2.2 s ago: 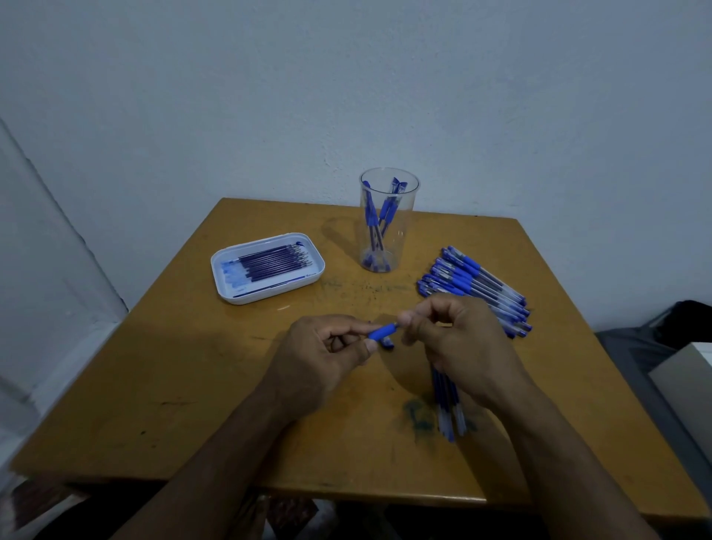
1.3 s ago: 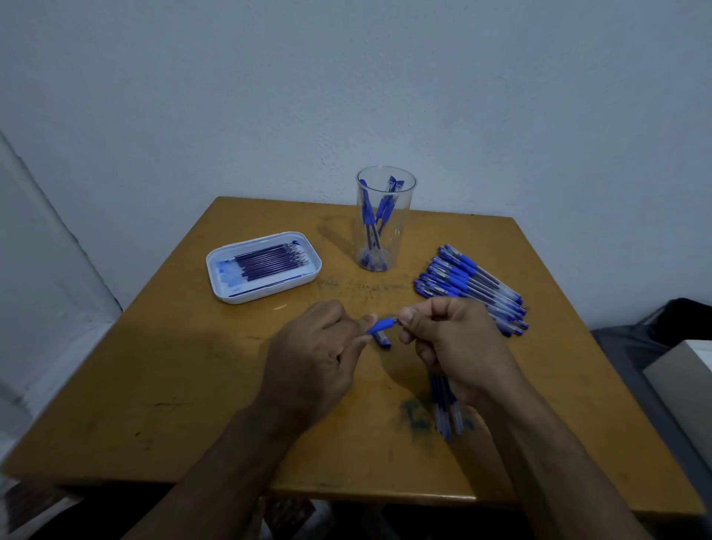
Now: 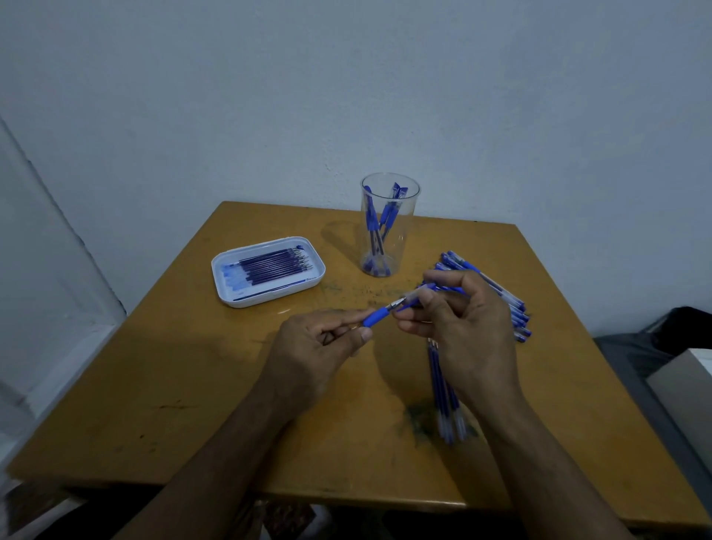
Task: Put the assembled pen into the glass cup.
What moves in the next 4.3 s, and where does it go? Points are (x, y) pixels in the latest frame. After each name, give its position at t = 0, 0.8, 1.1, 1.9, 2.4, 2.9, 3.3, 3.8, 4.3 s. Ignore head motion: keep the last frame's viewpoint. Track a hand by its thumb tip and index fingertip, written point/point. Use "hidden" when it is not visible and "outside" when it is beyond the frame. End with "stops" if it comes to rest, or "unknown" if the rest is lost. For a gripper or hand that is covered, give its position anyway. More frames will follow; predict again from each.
blue gel pen: (369, 321) (376, 325) (380, 319) (416, 133) (387, 222) stops
clear and blue pen cap: (416, 296) (407, 308) (411, 301) (443, 92) (416, 150) (398, 190) stops
left hand: (367, 331)/(373, 307) (373, 334)/(378, 310) (378, 330)/(381, 303) (366, 319)/(367, 291) stops
right hand: (429, 290)/(426, 277) (413, 306)/(412, 291) (404, 304)/(414, 283) (437, 109)/(439, 77) (397, 177)/(398, 179) (437, 226)/(433, 233) (440, 302)/(435, 300) (449, 299)/(448, 292) (447, 302)/(447, 292)

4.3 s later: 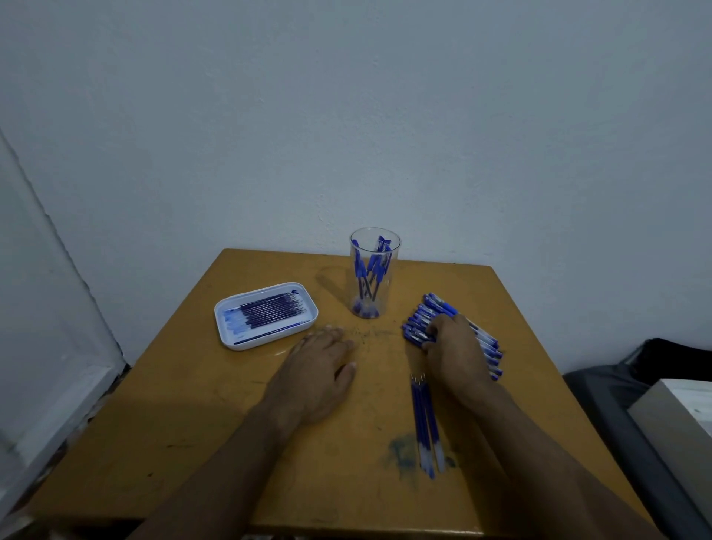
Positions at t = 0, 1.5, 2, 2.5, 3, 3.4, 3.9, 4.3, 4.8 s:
blue gel pen: hidden (362, 396) (365, 372) (352, 362) (336, 359) (342, 373) (348, 377) stops
clear and blue pen cap: hidden (378, 344) (382, 353) (392, 340) (365, 373) stops
silver pen tip cone: hidden hidden hidden (365, 347) (351, 343) (367, 360) (375, 365) stops
left hand: (355, 358)/(355, 333) (367, 360)/(375, 378) (366, 368)/(372, 390) (351, 357)/(369, 363) (337, 358)/(347, 366) (351, 374)/(350, 385) (358, 375)/(355, 395) (355, 376)/(358, 388) (356, 376)/(359, 387)
right hand: (429, 341)/(429, 331) (366, 359)/(371, 359) (377, 352)/(374, 355) (392, 331)/(388, 337) (364, 371)/(362, 371) (377, 332)/(371, 369) (361, 366)/(358, 346) (365, 372)/(362, 351) (369, 353)/(373, 367)

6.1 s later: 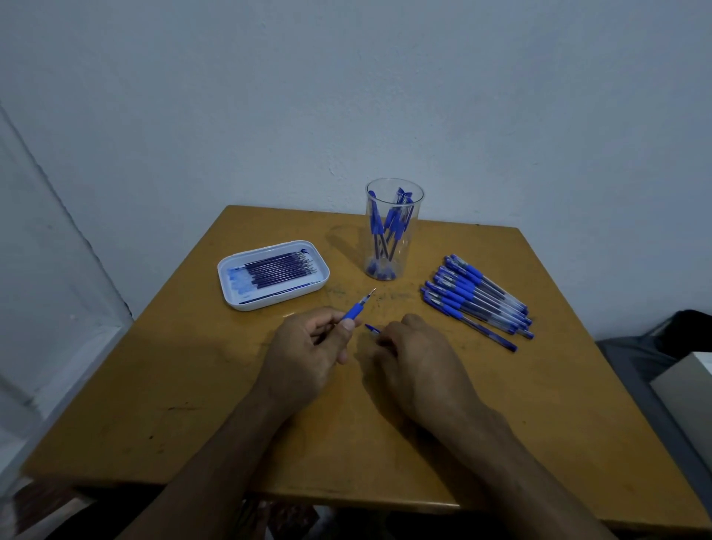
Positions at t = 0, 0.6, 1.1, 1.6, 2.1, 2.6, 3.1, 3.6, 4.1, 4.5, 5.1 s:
blue gel pen: (348, 317) (365, 329) (350, 324) (355, 327) (355, 328) (286, 297) (171, 284) (183, 281) (245, 270) (340, 300) (375, 323)
blue ink refill: (368, 296) (401, 303) (456, 323) (460, 390) (458, 397) stops
blue ink refill: (277, 294) (277, 294) (277, 294) (277, 294) (277, 294) (277, 294) (277, 294) (280, 298) (299, 275) (403, 288) (452, 275)
left hand: (349, 319)/(361, 322) (368, 333)/(376, 332) (353, 326)/(358, 331) (357, 329)/(362, 332) (357, 331)/(363, 336) (289, 296)/(298, 301) (178, 278)/(188, 292) (188, 276)/(199, 290) (247, 271)/(256, 271) (341, 303)/(346, 293) (378, 329)/(382, 313)
right hand: (371, 342)/(371, 335) (420, 289)/(407, 293) (458, 298)/(443, 304) (461, 369)/(465, 379) (452, 362)/(458, 379) (350, 317)/(353, 316) (274, 302)/(265, 285) (269, 299)/(265, 292) (292, 268)/(284, 253) (395, 299)/(386, 297) (435, 282)/(424, 288)

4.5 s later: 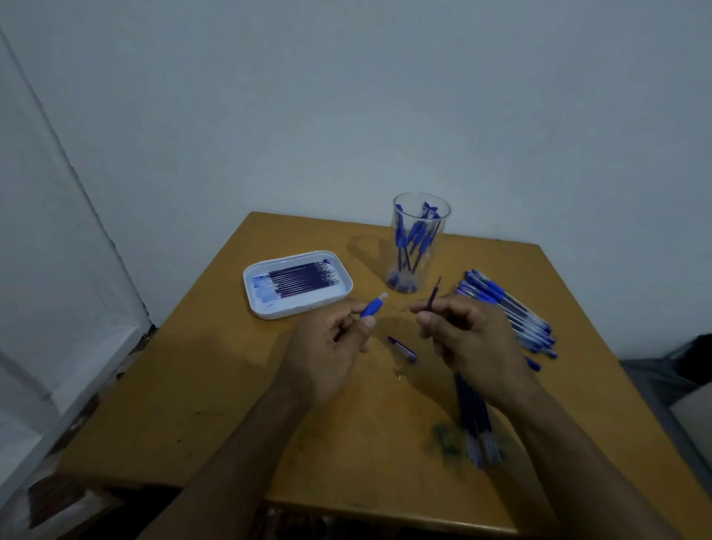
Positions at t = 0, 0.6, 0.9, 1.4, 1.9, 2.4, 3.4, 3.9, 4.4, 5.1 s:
blue gel pen: (367, 313) (401, 336) (401, 337) (402, 339) (377, 323) (396, 344) (399, 351) (400, 347) (363, 311) (401, 333)
clear and blue pen cap: (403, 350) (403, 350) (403, 350) (403, 350) (403, 350) (403, 350) (403, 350) (403, 350) (404, 347) (448, 307)
silver pen tip cone: (398, 374) (398, 374) (398, 374) (398, 374) (414, 351) (431, 326) (425, 343) (429, 339) (380, 290) (428, 315)
blue ink refill: (429, 303) (480, 292) (478, 293) (437, 317) (393, 307) (415, 332) hidden hidden hidden hidden
left hand: (368, 316)/(374, 306) (405, 343)/(409, 327) (405, 343)/(409, 326) (407, 346)/(411, 327) (379, 327)/(384, 317) (399, 349)/(410, 339) (403, 357)/(416, 344) (404, 356)/(413, 334) (363, 314)/(361, 299) (404, 342)/(406, 319)
right hand: (423, 314)/(414, 312) (465, 299)/(453, 305) (461, 302)/(450, 306) (438, 316)/(427, 329) (403, 371)/(392, 363) (433, 322)/(427, 320) (426, 328)/(429, 349) (431, 327)/(429, 337) (398, 351)/(411, 351) (461, 300)/(466, 295)

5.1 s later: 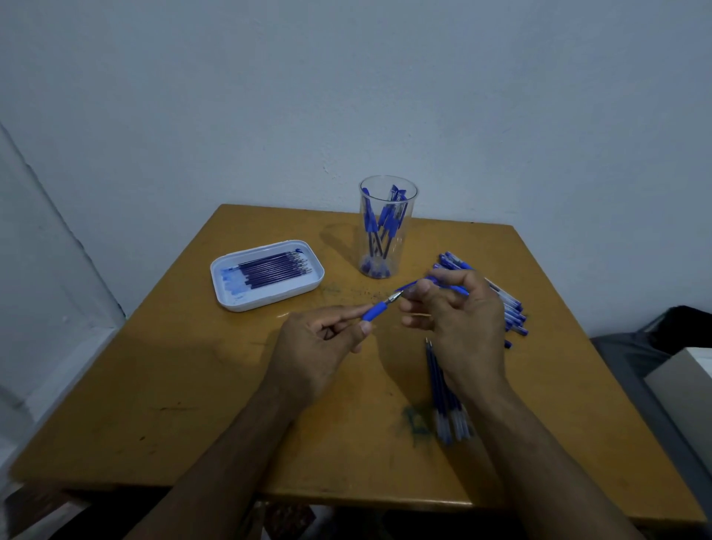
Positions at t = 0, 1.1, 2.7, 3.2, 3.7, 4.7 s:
blue gel pen: (368, 316) (378, 320) (388, 224) stops
clear and blue pen cap: (414, 287) (405, 302) (397, 188) stops
blue gel pen: (468, 315) (468, 315) (468, 315) (468, 315) (452, 301) (382, 322)
clear and blue pen cap: (425, 295) (425, 295) (425, 295) (425, 295) (419, 282) (398, 313)
left hand: (370, 325)/(372, 302) (373, 327)/(379, 308) (367, 316)/(362, 285) (369, 317)/(361, 287) (371, 321)/(362, 285) (378, 330)/(382, 348)
right hand: (426, 280)/(431, 275) (395, 310)/(410, 291) (402, 182)/(404, 182) (465, 313)/(455, 311) (439, 304)/(440, 311) (387, 319)/(387, 320)

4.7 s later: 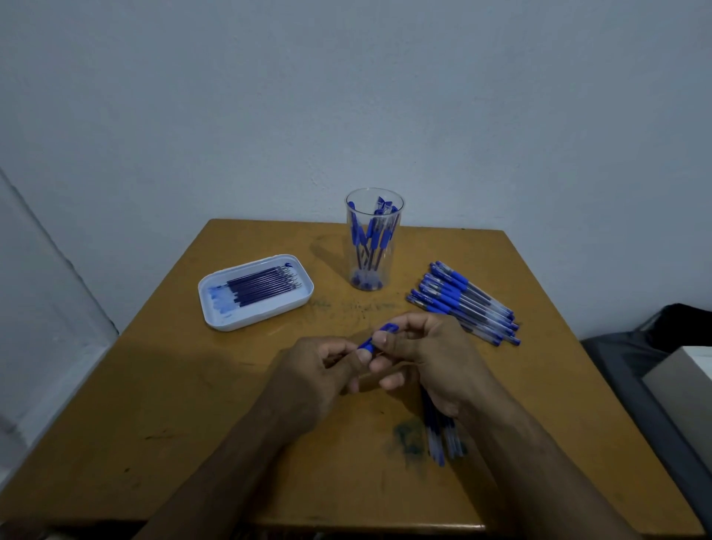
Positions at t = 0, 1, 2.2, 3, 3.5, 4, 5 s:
blue gel pen: (365, 349) (311, 324) (350, 363) (349, 363) (350, 360) (347, 356) (344, 346)
clear and blue pen cap: (386, 332) (376, 345) (362, 356) stops
silver pen tip cone: hidden (325, 301) (381, 347) (380, 344) (384, 338) (389, 325) hidden
left hand: (367, 349)/(372, 367) (312, 319)/(322, 318) (364, 363)/(368, 339) (365, 361)/(364, 338) (364, 359)/(365, 336) (363, 358)/(366, 336) (350, 346)/(358, 329)
right hand: (376, 337)/(376, 337) (380, 338)/(372, 327) (382, 333)/(385, 357) (380, 329)/(386, 351) (382, 342)/(374, 323) (390, 325)/(388, 328) (369, 354)/(372, 351)

